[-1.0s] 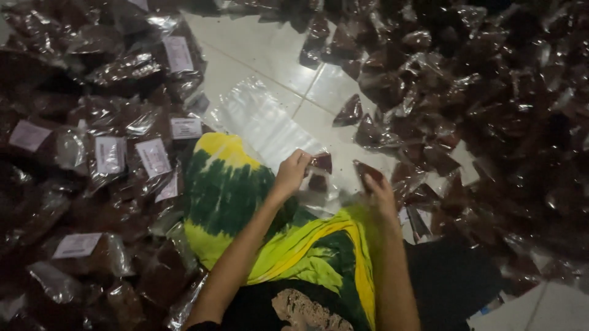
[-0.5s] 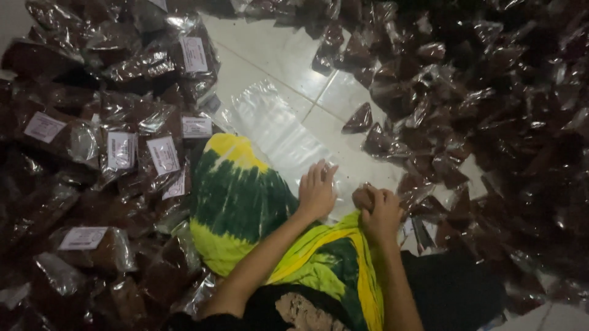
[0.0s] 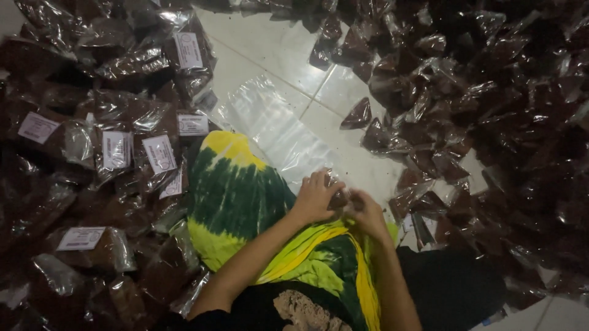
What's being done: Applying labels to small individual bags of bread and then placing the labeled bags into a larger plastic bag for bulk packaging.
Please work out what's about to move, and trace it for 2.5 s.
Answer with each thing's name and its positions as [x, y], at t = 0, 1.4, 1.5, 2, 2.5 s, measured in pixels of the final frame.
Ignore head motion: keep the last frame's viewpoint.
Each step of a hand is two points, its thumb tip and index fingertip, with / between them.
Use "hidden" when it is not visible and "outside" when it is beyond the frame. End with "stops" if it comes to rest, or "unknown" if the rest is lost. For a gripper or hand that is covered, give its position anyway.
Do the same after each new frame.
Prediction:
small wrapped brown bread wedge: [339, 199] [351, 172] [352, 185] hidden hidden
small wrapped brown bread wedge: hidden [384, 190] [373, 189] [377, 190] [344, 188]
left hand: [336, 215]/[343, 184] [352, 189]/[348, 166] [349, 195]/[351, 180] [339, 190]/[352, 173] [339, 196]/[334, 195]
right hand: [340, 215]/[345, 199] [393, 183]/[397, 170] [364, 191]/[366, 175] [363, 197]/[376, 186] [351, 192]/[348, 189]

